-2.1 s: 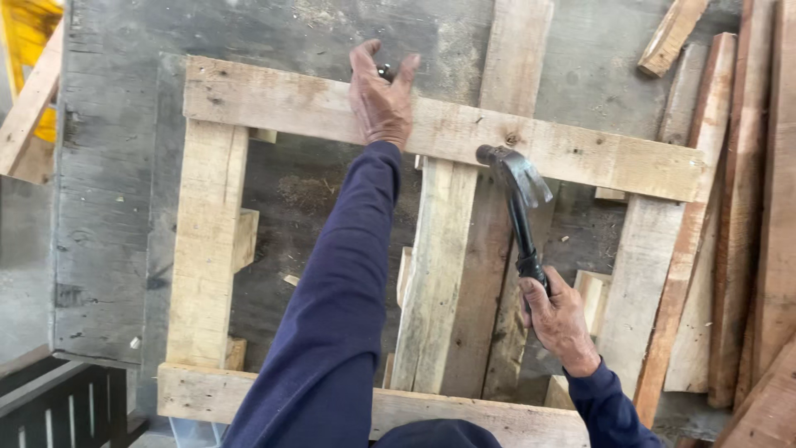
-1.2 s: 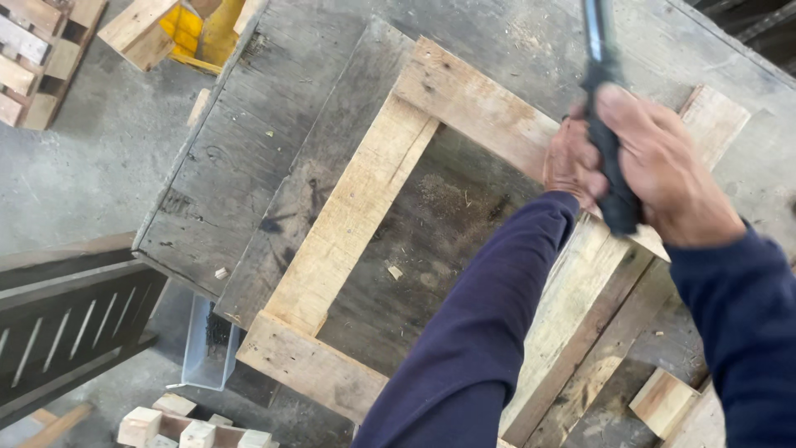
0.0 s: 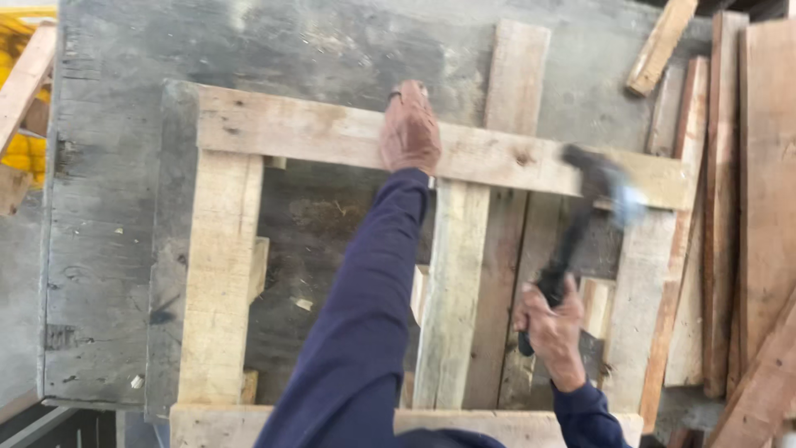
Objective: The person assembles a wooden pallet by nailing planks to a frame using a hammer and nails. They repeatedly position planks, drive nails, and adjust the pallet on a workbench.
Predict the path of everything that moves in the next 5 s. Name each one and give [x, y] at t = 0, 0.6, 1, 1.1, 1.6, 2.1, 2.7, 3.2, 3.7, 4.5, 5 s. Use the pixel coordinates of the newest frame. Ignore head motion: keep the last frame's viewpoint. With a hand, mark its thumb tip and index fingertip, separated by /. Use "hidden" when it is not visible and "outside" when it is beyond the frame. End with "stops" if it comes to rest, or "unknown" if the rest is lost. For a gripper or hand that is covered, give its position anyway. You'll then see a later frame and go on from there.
claw hammer: [575, 236] [467, 233] [514, 269] [540, 247] [646, 264] outside [745, 311] [486, 386] [473, 391] outside outside
handful of nails: hidden [402, 100] [401, 96] [398, 89] [400, 94] [404, 103] [391, 87] [326, 349] [303, 417] outside outside
left hand: [422, 92]/[417, 88] [409, 84]/[407, 94] [406, 85]/[399, 81] [403, 85]/[399, 83] [407, 92]/[401, 88] [407, 89]/[399, 81] [397, 83]/[395, 71] [323, 325]/[335, 334] [291, 384]/[302, 402] outside outside
right hand: [523, 285]/[532, 281] [476, 261]/[499, 254] [519, 308]/[516, 304] [526, 292]/[521, 293] [652, 316]/[621, 294] [606, 270]/[585, 267] [634, 355]/[606, 327] [485, 432]/[480, 434] [468, 425]/[468, 428] outside outside

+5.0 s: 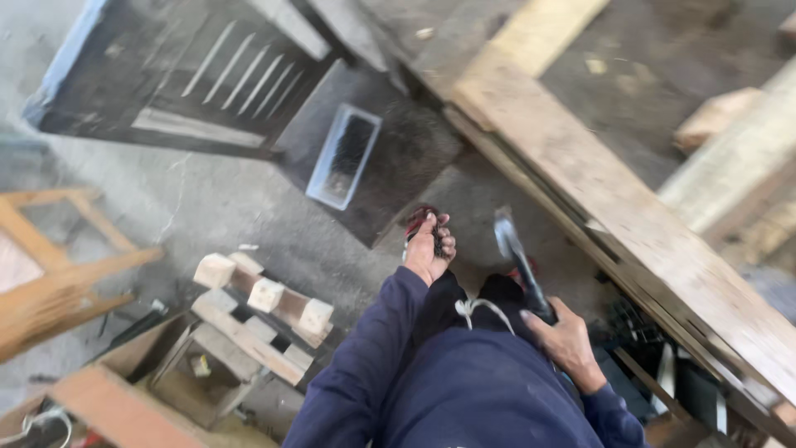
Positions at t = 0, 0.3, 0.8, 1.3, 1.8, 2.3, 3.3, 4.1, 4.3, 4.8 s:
claw hammer: [520, 268] [418, 201] [388, 183] hidden hidden hidden hidden hidden hidden hidden
handful of nails: [437, 239] [365, 195] hidden hidden hidden hidden hidden hidden hidden hidden
wooden pallet frame: [728, 156] [728, 156] [728, 156] [728, 156] [709, 136] [726, 96] [749, 119] stops
knotty tan plank: outside outside outside outside outside outside hidden [759, 157] [771, 137] [788, 92]
left hand: [431, 217]/[442, 222] [354, 178]/[358, 179] [357, 155]/[343, 146] [623, 180]/[637, 167] outside outside outside outside outside outside
right hand: [524, 315]/[533, 311] [414, 221]/[419, 230] [373, 207]/[374, 200] [550, 211]/[545, 200] outside outside unknown

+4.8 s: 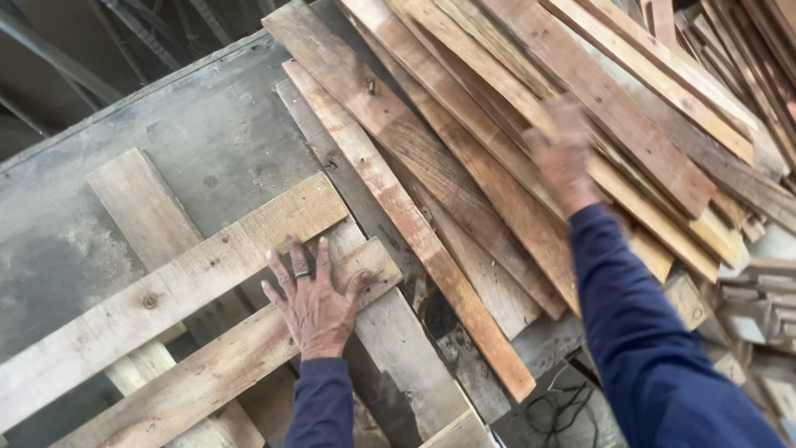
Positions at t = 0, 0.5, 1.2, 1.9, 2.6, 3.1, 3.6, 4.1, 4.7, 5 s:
knotty tan plank: [199, 380] [181, 391] [183, 378] stops
reddish-brown plank: [597, 93] [567, 57] outside outside [280, 419] stops
pale plank with orange edge: [547, 124] [547, 124] [547, 124] [547, 124] [547, 124] [581, 126] [590, 203] [453, 291] [335, 439] outside
left hand: [364, 278]/[316, 241] [357, 267]/[314, 242] outside/[267, 445] outside/[313, 410] [426, 291]/[380, 254] [423, 291]/[381, 256] [422, 292]/[379, 257] [394, 392]/[376, 326] outside outside
right hand: [524, 140]/[545, 109] [583, 128]/[618, 103] outside/[329, 414] [472, 327]/[480, 298] [557, 177]/[577, 153] [588, 144]/[598, 139] [608, 148]/[588, 161] [498, 256]/[494, 235] [392, 406]/[378, 399] [350, 392]/[359, 387]

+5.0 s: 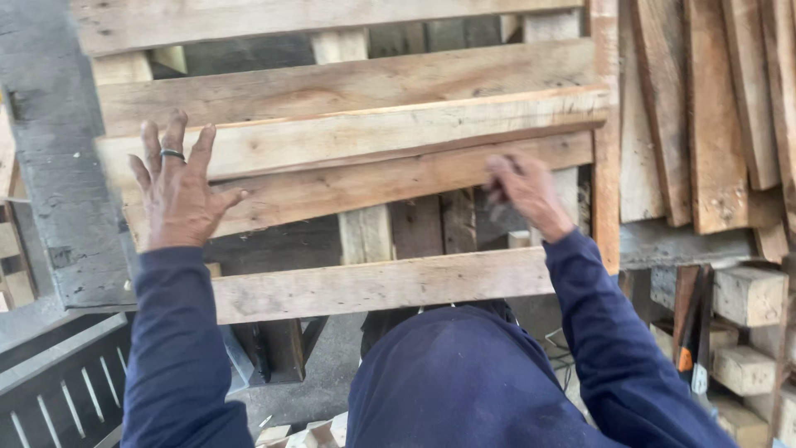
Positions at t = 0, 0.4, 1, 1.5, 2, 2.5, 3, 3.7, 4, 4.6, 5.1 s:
knotty tan plank: [348, 85] [348, 85] [348, 85] [348, 85] [348, 85] [335, 95] [340, 93] [338, 89] [344, 76] [371, 90] [371, 90]
reddish-brown plank: [354, 187] [374, 180] [367, 239] stops
pale plank with orange edge: [354, 137] [366, 133] [337, 158] [352, 159] [344, 155] [344, 155] [344, 155] [344, 155] [344, 155] [359, 164] [350, 154]
narrow orange wood strip: [604, 87] [606, 103] [609, 129] [611, 108] [608, 91] [604, 96] stops
left hand: [261, 198]/[224, 139] [317, 224]/[297, 171] [276, 201]/[249, 141] [271, 217]/[239, 157] [269, 160]/[236, 97] [241, 139]/[232, 63] [273, 137]/[255, 61] [482, 114]/[484, 45] [485, 110]/[486, 39] [460, 190]/[466, 135] [452, 176]/[463, 123]
right hand: [503, 164]/[500, 173] [577, 144]/[593, 129] [598, 191]/[613, 183] [582, 142]/[588, 136] [595, 121]/[604, 110] [580, 78]/[583, 73] [587, 74]/[586, 72] [587, 71]/[584, 72] [585, 74]/[582, 73] [592, 150]/[590, 145] [583, 139]/[581, 136]

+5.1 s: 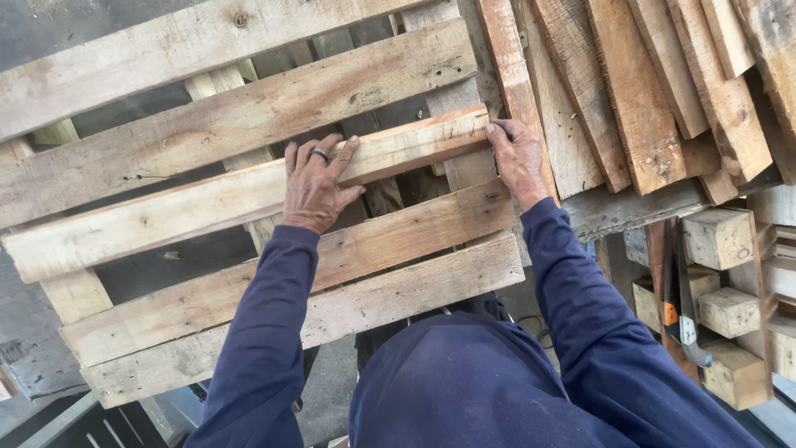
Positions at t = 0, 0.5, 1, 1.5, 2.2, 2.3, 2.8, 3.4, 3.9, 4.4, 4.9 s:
reddish-brown plank: [311, 264] [311, 264] [287, 269] [284, 253] [305, 252] [307, 270] [281, 280] [285, 258] [289, 255] [284, 253] [275, 258]
left hand: [363, 194]/[356, 141] [369, 209]/[356, 154] [374, 272]/[363, 225] [372, 262]/[359, 218] [364, 261]/[348, 224] [368, 266]/[364, 246] [376, 264]/[362, 248] [393, 266]/[366, 209] [393, 263]/[365, 207] [390, 258]/[367, 200] [353, 200]/[337, 160]
right hand: [489, 127]/[490, 123] [497, 143]/[496, 139] [502, 198]/[506, 188] [497, 195]/[502, 185] [511, 204]/[502, 195] [534, 210]/[511, 207] [522, 223]/[515, 214] [506, 209]/[505, 199] [505, 202]/[504, 193] [504, 200]/[502, 191] [489, 142]/[493, 136]

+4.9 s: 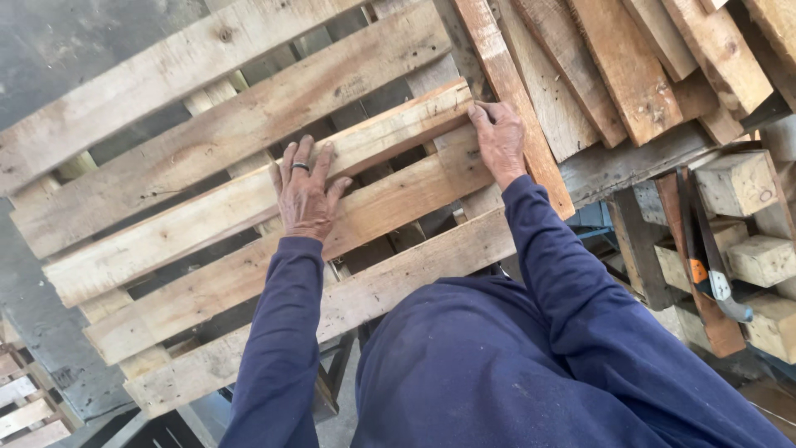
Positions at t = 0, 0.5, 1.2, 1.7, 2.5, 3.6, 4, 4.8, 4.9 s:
knotty tan plank: [236, 131] [236, 131] [223, 125] [224, 127] [201, 132] hidden hidden hidden hidden
left hand: [350, 182]/[330, 146] [350, 176]/[329, 143] [366, 112]/[339, 59] [364, 107]/[348, 51] [399, 207]/[383, 180] outside outside [232, 445]/[240, 430] [231, 438]/[236, 422]
right hand: [475, 107]/[478, 102] [470, 100]/[471, 97] [445, 36]/[452, 36] [445, 37]/[446, 35] [426, 66]/[424, 49] outside [242, 423]/[234, 425] [237, 429]/[234, 424] [236, 432]/[235, 427]

